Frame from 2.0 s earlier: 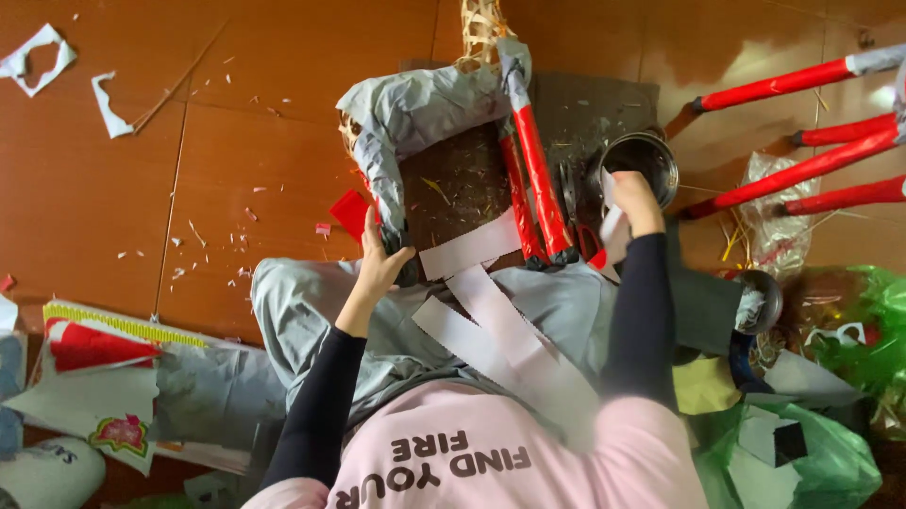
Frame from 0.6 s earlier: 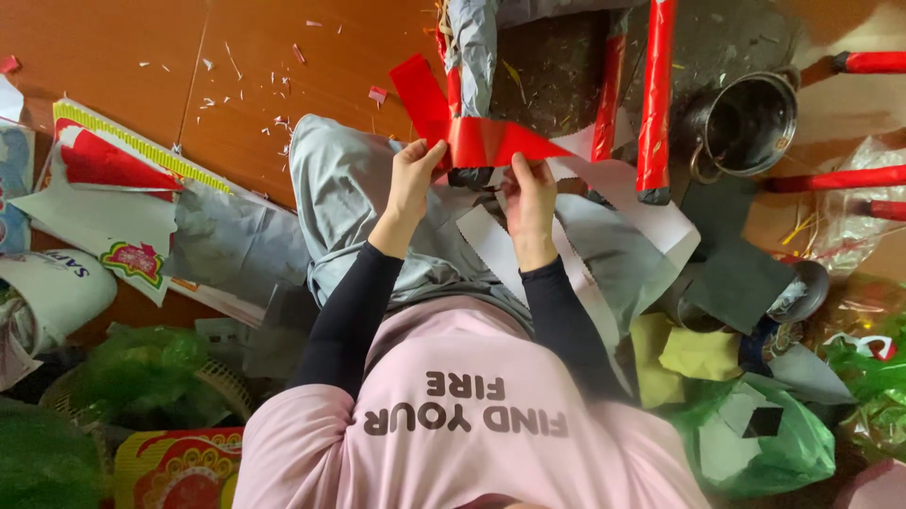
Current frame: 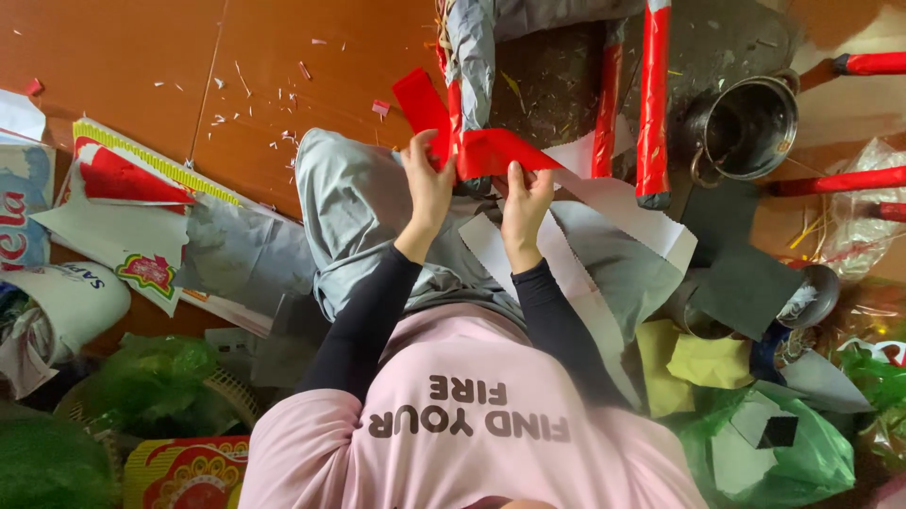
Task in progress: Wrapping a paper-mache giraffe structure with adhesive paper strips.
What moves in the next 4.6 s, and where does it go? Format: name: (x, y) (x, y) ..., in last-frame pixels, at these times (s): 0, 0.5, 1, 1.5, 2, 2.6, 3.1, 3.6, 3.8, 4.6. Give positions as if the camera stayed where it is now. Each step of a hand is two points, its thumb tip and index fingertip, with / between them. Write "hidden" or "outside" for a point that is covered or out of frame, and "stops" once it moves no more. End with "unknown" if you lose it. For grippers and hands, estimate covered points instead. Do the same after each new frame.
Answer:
paper-mache giraffe with red legs: (531, 35) (534, 41) (490, 81) (493, 94) (494, 100) (494, 99) (490, 89) (489, 86) (487, 83) (492, 78)
long red paper strip with white back: (517, 151) (518, 150) (529, 151) (570, 144) (528, 142) (433, 147) (501, 136) (565, 129) (570, 132) (465, 136)
left hand: (450, 152)/(432, 133) (464, 145)/(475, 134) (496, 165)/(488, 149) (497, 174)/(492, 154) (465, 145)/(494, 161) (438, 155)/(384, 120) (598, 137)/(625, 93) (501, 164)/(488, 143) (500, 167)/(488, 146) (476, 151)/(464, 118)
right hand: (515, 162)/(517, 156) (514, 162)/(521, 160) (520, 165)/(530, 154) (502, 193)/(506, 161) (472, 138)/(483, 123) (479, 154)/(474, 135) (487, 160)/(505, 143) (511, 153)/(507, 155) (512, 158)/(510, 171) (477, 126)/(471, 130)

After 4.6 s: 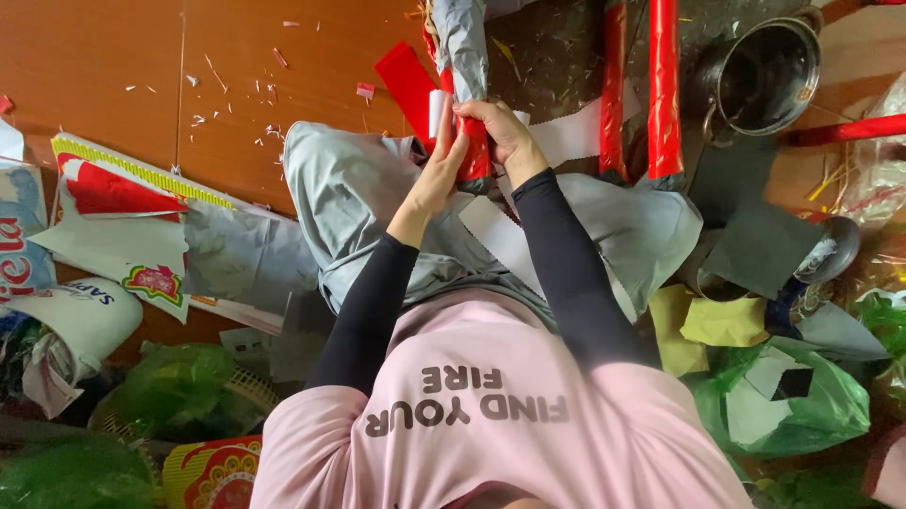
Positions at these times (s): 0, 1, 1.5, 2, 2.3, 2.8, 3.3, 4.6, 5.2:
paper-mache giraffe with red legs: (474, 49) outside outside outside outside outside outside outside outside
long red paper strip with white back: (450, 116) (545, 97) (527, 102) (442, 100) (362, 40) (540, 61) (513, 76) (384, 59) outside
left hand: (463, 132)/(448, 95) (463, 107)/(428, 57) (488, 126)/(473, 104) (480, 138)/(439, 99) (391, 41)/(327, 2) (480, 82)/(425, 44) (486, 101)/(476, 92) (407, 44)/(414, 25) (467, 16)/outside
right hand: (462, 104)/(456, 108) (506, 94)/(498, 87) (595, 125)/(591, 133) (454, 81)/(447, 86) (449, 86)/(460, 57) (516, 73)/(513, 65) (530, 64)/(544, 47) (464, 50)/(436, 52) (484, 96)/(457, 108)

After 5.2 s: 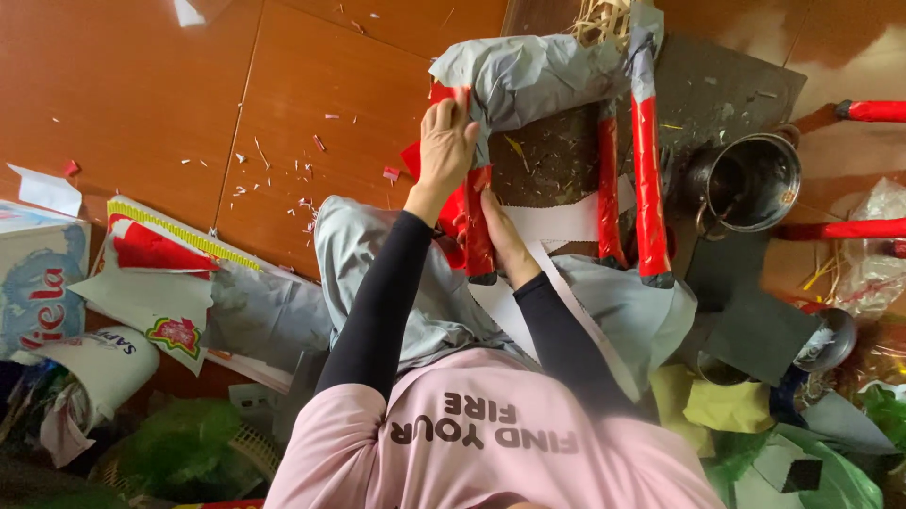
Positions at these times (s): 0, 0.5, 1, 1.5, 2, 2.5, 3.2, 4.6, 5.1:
paper-mache giraffe with red legs: (535, 85) (543, 88) (537, 86) (334, 29) (290, 83) (288, 114) (320, 162) stops
long red paper strip with white back: (447, 102) (464, 137) (460, 121) hidden hidden hidden hidden hidden hidden
short white-backed paper strip: hidden hidden hidden hidden hidden hidden hidden (419, 174) (440, 179)
long white-backed paper strip: (495, 314) (495, 314) (495, 314) hidden hidden hidden (487, 318) (477, 318) (495, 287)
left hand: (476, 127)/(462, 91) (459, 109)/(468, 77) (436, 138)/(413, 105) (348, 216)/(288, 155) (323, 247)/(273, 203) (277, 256)/(262, 219) (444, 356)/(443, 350) (422, 207)/(422, 204) (441, 246)/(437, 222)
right hand: (489, 186)/(466, 195) (493, 190)/(468, 201) (484, 222)/(492, 182) (444, 212)/(423, 163) (387, 238)/(382, 191) (403, 255)/(393, 198) (486, 315)/(498, 285) (472, 314)/(474, 313) (515, 305)/(519, 289)

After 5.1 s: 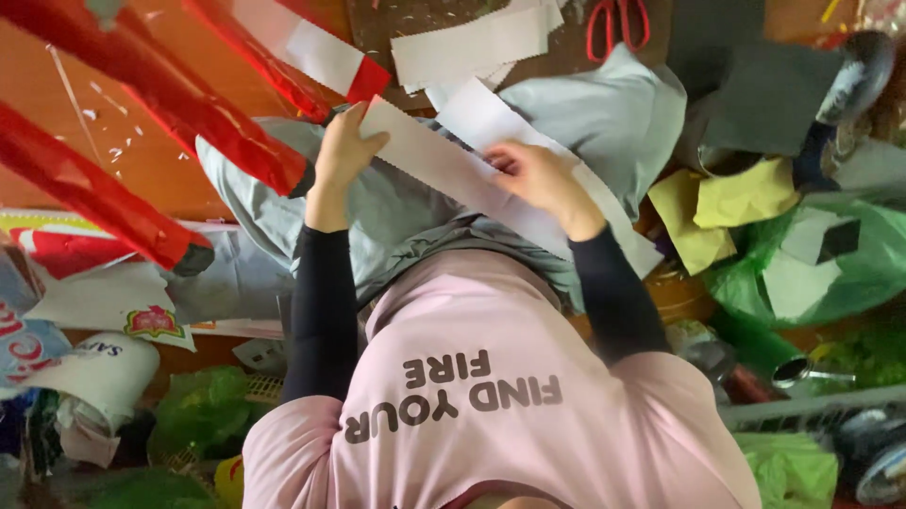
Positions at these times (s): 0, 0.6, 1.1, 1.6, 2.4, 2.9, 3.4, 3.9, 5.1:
red and white zigzag-edged paper strip: (495, 124) (515, 137) (526, 130) (557, 192) outside outside outside (504, 49) (471, 122)
long white-backed paper strip: (453, 170) (479, 194) stops
left hand: (388, 133)/(373, 103) (484, 153)/(488, 115) (537, 196)/(561, 166) (523, 148)/(526, 142) outside outside outside (508, 16)/outside (483, 92)/(470, 74)
right hand: (491, 179)/(491, 157) (561, 175)/(580, 169) (557, 190)/(579, 183) (576, 201)/(578, 186) outside outside outside outside (504, 35)/(508, 43)

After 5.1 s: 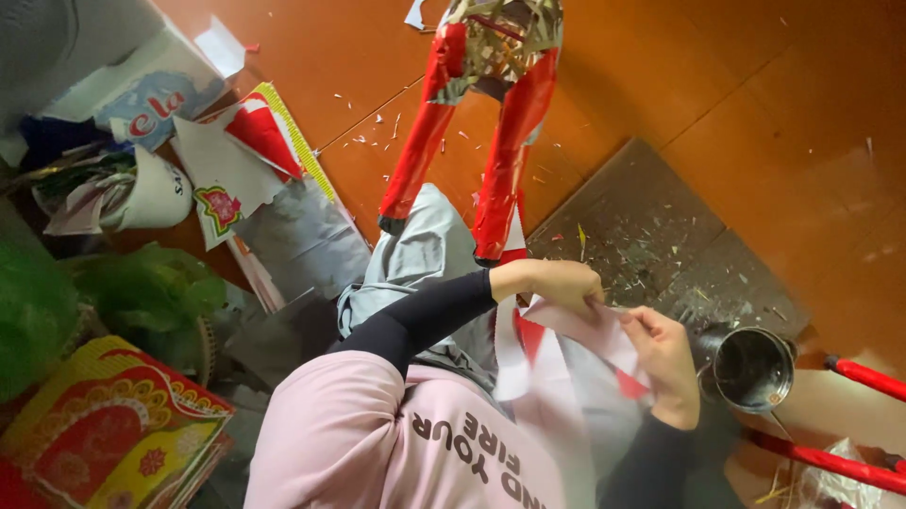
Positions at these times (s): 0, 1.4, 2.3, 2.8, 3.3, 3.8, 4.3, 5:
red and white zigzag-edged paper strip: (587, 332) (634, 275) (594, 270) (584, 264) (586, 267) (582, 263) (560, 278) (557, 292)
thin glue brush: hidden hidden (777, 422) (717, 370) (616, 287) (595, 275) (553, 349) (598, 272)
left hand: (592, 328)/(587, 315) (555, 298)/(565, 278) (547, 286)/(545, 278) (539, 288)/(539, 288) (543, 297)/(539, 296) (538, 300)/(544, 300) (528, 294)/(533, 300) (521, 318)/(528, 324)
right hand: (624, 319)/(617, 323) (694, 295)/(739, 298) (754, 437)/(752, 437) (683, 386)/(676, 379) (622, 320)/(620, 306) (579, 322)/(591, 298) (550, 398)/(556, 376) (584, 307)/(592, 289)

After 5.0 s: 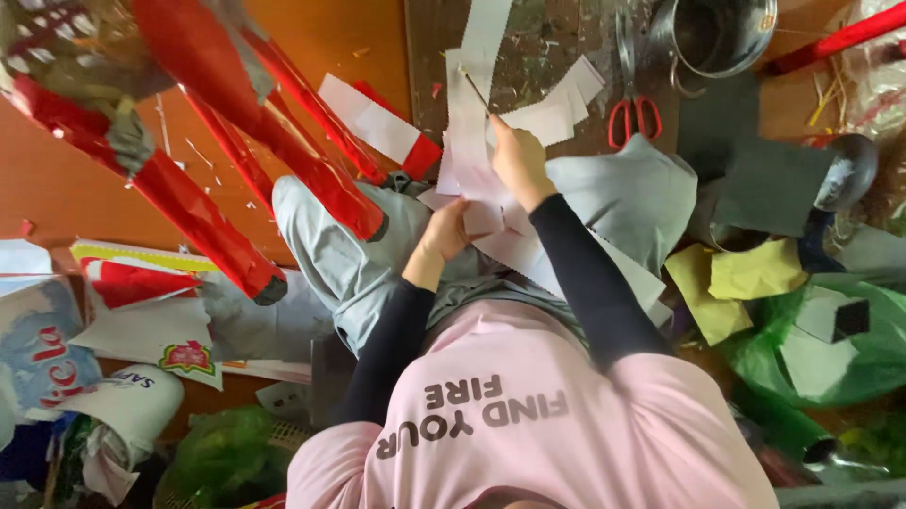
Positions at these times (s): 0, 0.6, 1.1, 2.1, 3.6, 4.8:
paper-mache giraffe with red legs: (156, 78) (156, 78) (156, 78) (156, 78) outside outside
red and white zigzag-edged paper strip: (470, 141) (476, 148) (500, 107) (276, 247) (91, 85) outside
left hand: (464, 198)/(477, 193) (470, 203)/(488, 201) (504, 137)/(501, 119) (253, 266)/(252, 261) (93, 134)/(49, 118) (21, 85)/outside
right hand: (498, 140)/(488, 114) (580, 101)/(579, 84) (629, 125)/(587, 119) (267, 243)/(276, 254) (151, 34)/(169, 46) outside

